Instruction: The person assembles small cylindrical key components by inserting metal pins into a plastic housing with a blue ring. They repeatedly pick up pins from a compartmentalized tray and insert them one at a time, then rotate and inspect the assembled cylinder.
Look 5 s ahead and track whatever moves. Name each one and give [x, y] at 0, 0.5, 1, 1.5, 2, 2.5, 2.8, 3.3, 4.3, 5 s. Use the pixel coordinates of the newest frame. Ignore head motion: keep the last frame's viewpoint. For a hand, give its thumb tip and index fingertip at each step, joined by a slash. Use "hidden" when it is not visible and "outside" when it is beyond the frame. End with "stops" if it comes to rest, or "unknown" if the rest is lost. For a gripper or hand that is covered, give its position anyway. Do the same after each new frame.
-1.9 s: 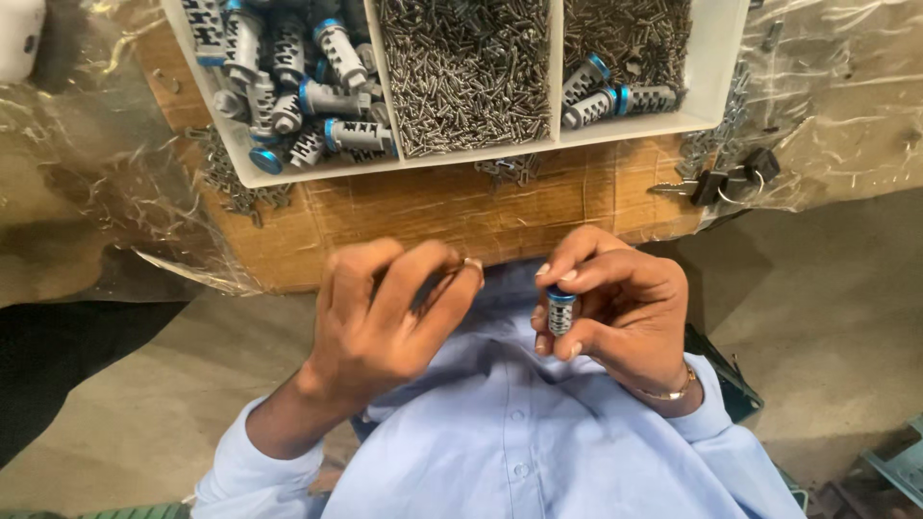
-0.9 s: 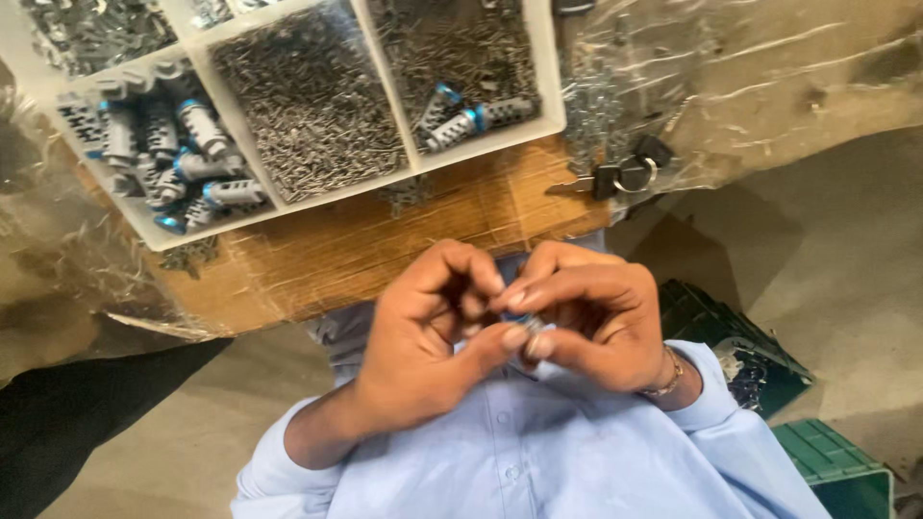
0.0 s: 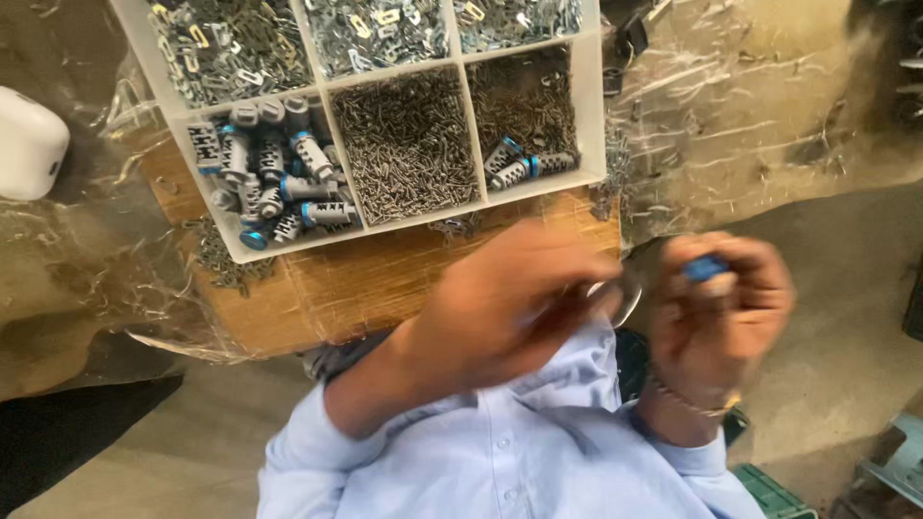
grey lock cylinder with blue cap: [705, 271] [489, 344] hidden hidden hidden hidden hidden hidden hidden hidden
pair of black-headed keys on a ring: [603, 298] [422, 386] hidden hidden hidden hidden hidden hidden hidden hidden
grey lock cylinder with blue cap: [500, 156] [500, 156] [486, 137] [470, 114] [449, 87] [463, 95] [468, 115] [467, 111] [454, 130] [448, 138]
left hand: [584, 321]/[583, 264] [454, 376]/[441, 359] [400, 202]/[362, 139] [436, 157]/[418, 144] [423, 167]/[414, 138] [413, 176]/[408, 152] [413, 160]/[408, 136] [416, 165]/[416, 143] [433, 138]/[418, 129] [427, 160]/[414, 144]
right hand: [718, 284]/[705, 263] [501, 340]/[491, 322] [530, 173]/[516, 145] [553, 153]/[497, 129] [468, 134]/[443, 80] [465, 135]/[454, 55] [472, 149]/[473, 89] [469, 144]/[482, 76] [461, 157]/[466, 98] [455, 166]/[458, 122]

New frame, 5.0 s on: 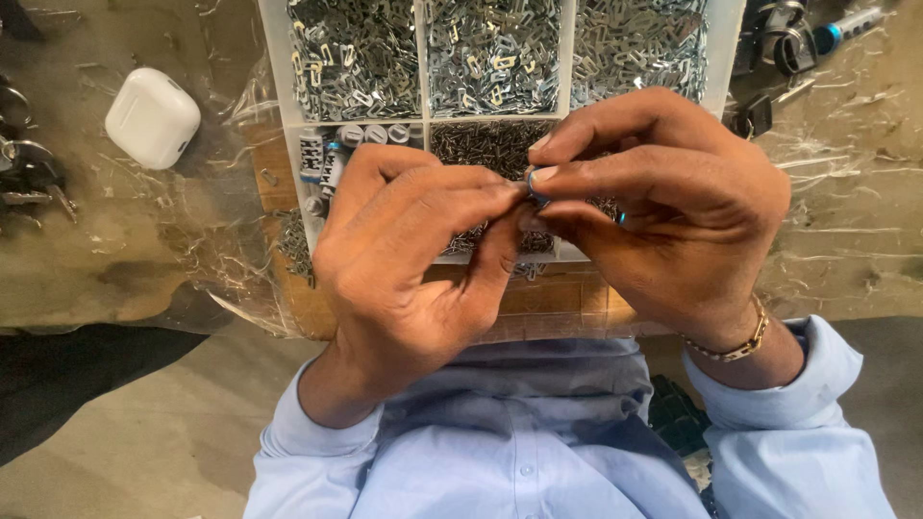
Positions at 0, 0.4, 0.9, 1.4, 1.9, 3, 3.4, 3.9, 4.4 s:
grey lock cylinder with blue cap: [535, 196] [523, 206] [561, 153] [546, 183] [546, 192] [548, 167] [542, 195] [547, 195] [533, 185]
left hand: [508, 208]/[501, 195] [502, 216]/[493, 209] [513, 187]/[506, 174] [516, 196]/[498, 188] [516, 203]/[502, 198] [535, 194]/[508, 191] [534, 192]/[508, 189] [538, 207]/[511, 202] [509, 213]/[493, 193]
right hand: [534, 217]/[549, 181] [540, 227]/[528, 208] [557, 169]/[569, 112] [542, 205]/[565, 158] [538, 217]/[567, 171] [542, 181]/[566, 131] [533, 212]/[562, 166] [533, 216]/[567, 185] [542, 204]/[545, 167]

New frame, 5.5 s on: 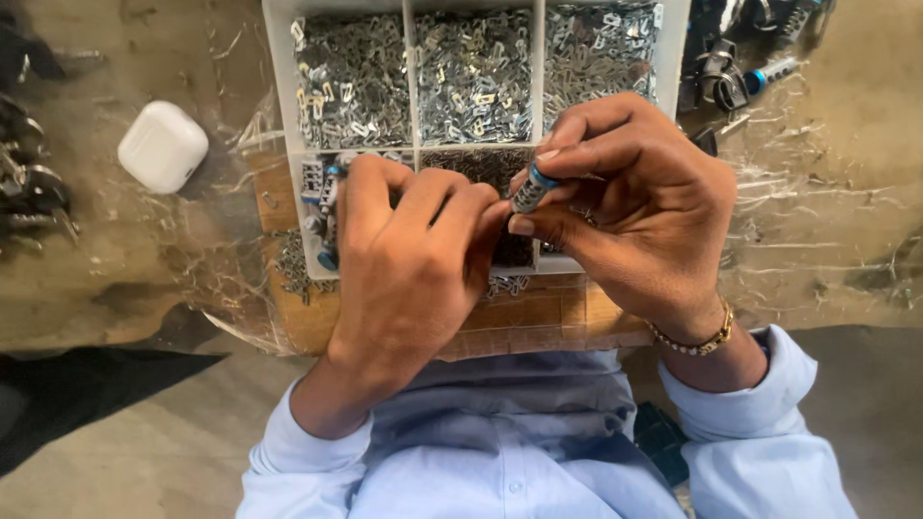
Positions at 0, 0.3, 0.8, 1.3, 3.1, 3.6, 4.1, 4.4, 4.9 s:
grey lock cylinder with blue cap: [534, 187] [530, 196] [515, 210] [531, 191] [608, 433] [620, 385] [723, 305] [727, 303] [696, 390]
pair of black-headed keys on a ring: hidden hidden hidden hidden hidden [495, 472] [683, 315] [675, 301] [675, 301]
left hand: [492, 210]/[478, 187] [497, 207]/[475, 188] [510, 217]/[486, 200] [500, 211]/[488, 196] [906, 139]/[904, 135] [522, 438]/[548, 411] [620, 329]/[641, 306] [588, 319]/[633, 281] [574, 343]/[572, 298]
right hand: [526, 208]/[549, 167] [522, 217]/[548, 173] [521, 223]/[535, 189] [529, 207]/[551, 169] [595, 449]/[622, 424] [612, 403]/[638, 375] [701, 328]/[754, 309] [699, 322]/[750, 299] [665, 424]/[715, 390]

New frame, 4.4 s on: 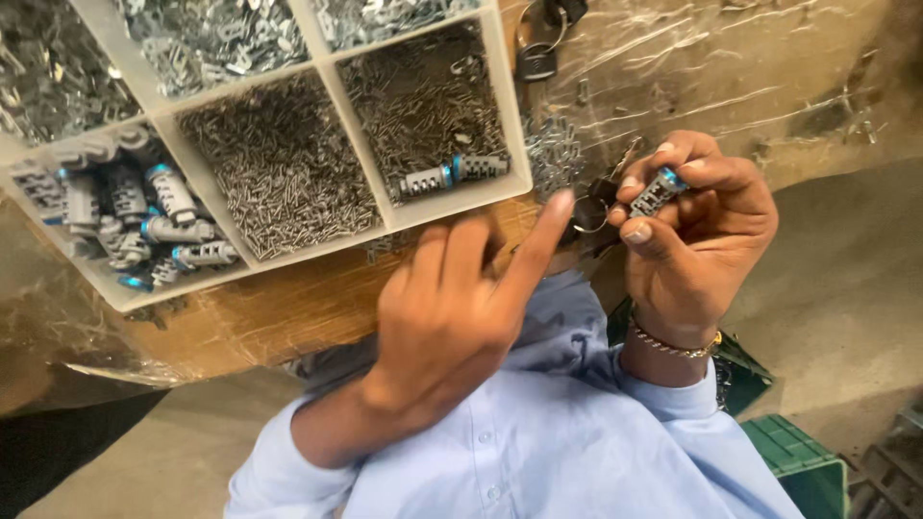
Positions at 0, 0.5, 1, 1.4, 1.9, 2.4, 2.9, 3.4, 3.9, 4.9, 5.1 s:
grey lock cylinder with blue cap: [656, 193] [632, 303] [529, 340] [508, 344] [478, 348] [467, 363] [582, 350] [473, 337] [456, 391] [456, 345] [451, 380]
left hand: [500, 255]/[534, 200] [495, 283]/[479, 235] [427, 316]/[424, 298] [417, 317]/[407, 306] [381, 369]/[366, 361] [440, 397]/[445, 372] [491, 297]/[499, 255] [441, 354]/[435, 345] [430, 387]/[417, 364] [423, 370]/[427, 357] [430, 407]/[431, 386]
right hand: [630, 223]/[682, 182] [606, 347]/[652, 299] [519, 369]/[537, 317] [505, 380]/[517, 326] [475, 381]/[483, 326] [475, 401]/[470, 350] [575, 382]/[586, 322] [476, 363]/[475, 317] [473, 414]/[463, 369] [458, 376]/[453, 325] [462, 405]/[452, 357]

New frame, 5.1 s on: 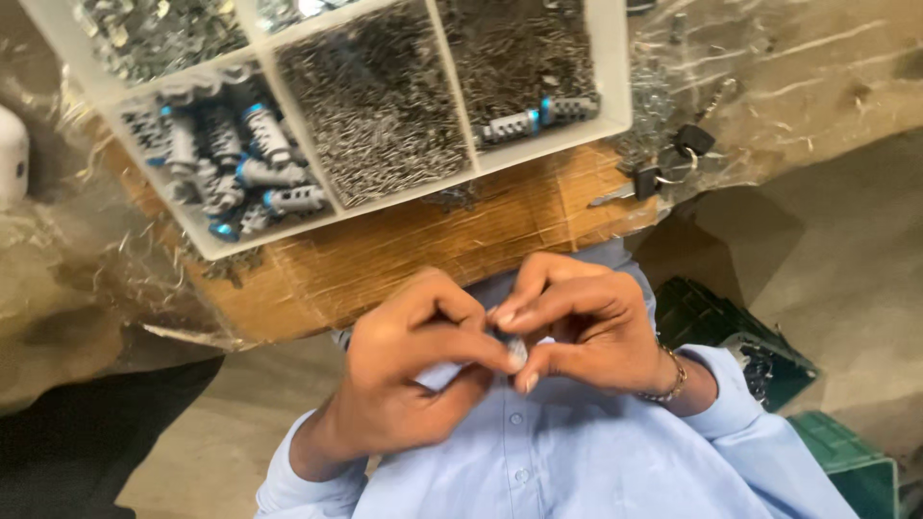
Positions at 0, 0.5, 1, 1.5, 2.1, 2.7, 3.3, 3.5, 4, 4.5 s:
grey lock cylinder with blue cap: [513, 347] [543, 346] [646, 300] [653, 319] [610, 312] [593, 300] [589, 288] [573, 294] [472, 325] [485, 316]
left hand: [499, 370]/[505, 345] [545, 380]/[539, 350] [594, 232]/[595, 166] [568, 254]/[558, 174] [521, 269]/[536, 242] [540, 231]/[558, 187] [508, 301]/[513, 285] [540, 328]/[553, 303] [460, 358]/[437, 356] [474, 338]/[450, 332]
right hand: [525, 373]/[514, 324] [557, 374]/[536, 321] [653, 336]/[644, 274] [654, 351]/[655, 285] [612, 346]/[616, 287] [599, 337]/[607, 277] [586, 321]/[598, 262] [575, 327]/[580, 272] [490, 355]/[477, 307] [492, 346]/[482, 294]

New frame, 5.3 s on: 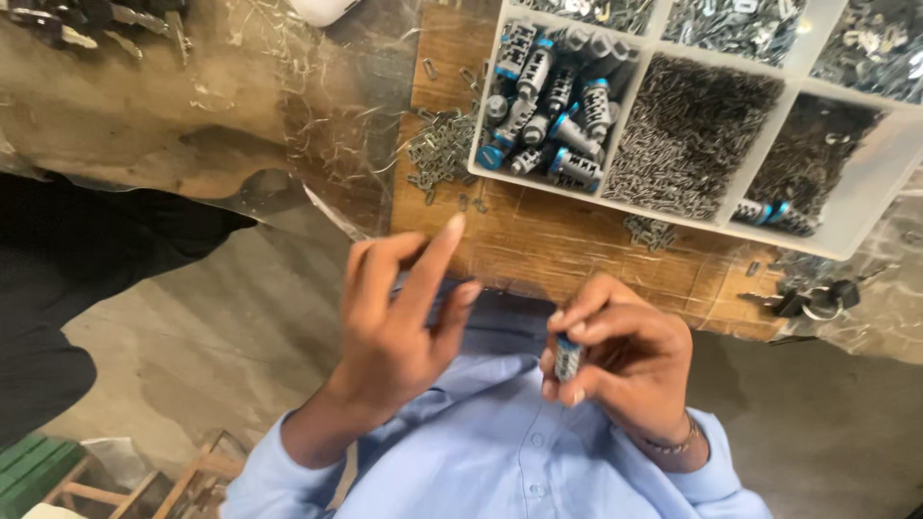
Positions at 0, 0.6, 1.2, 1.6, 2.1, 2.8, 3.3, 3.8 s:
grey lock cylinder with blue cap: [567, 358] [592, 334] [617, 341] [566, 394] [605, 342] [599, 365] [831, 355] [598, 308]
pair of black-headed keys on a ring: [818, 300] [818, 300] [818, 300] [818, 300] [818, 300] [818, 300] [796, 303] [525, 364]
left hand: [472, 269]/[457, 216] [455, 281]/[451, 276] [610, 346]/[626, 340] [566, 399]/[568, 371] [478, 263]/[480, 251] [573, 389]/[612, 367] [743, 301]/[769, 282] [571, 353]/[577, 340]
right hand: [566, 382]/[576, 330] [579, 362]/[604, 308] [609, 370]/[630, 321] [572, 410]/[567, 358] [594, 370]/[615, 316] [587, 384]/[598, 345] [839, 367]/[852, 343] [613, 321]/[608, 293]

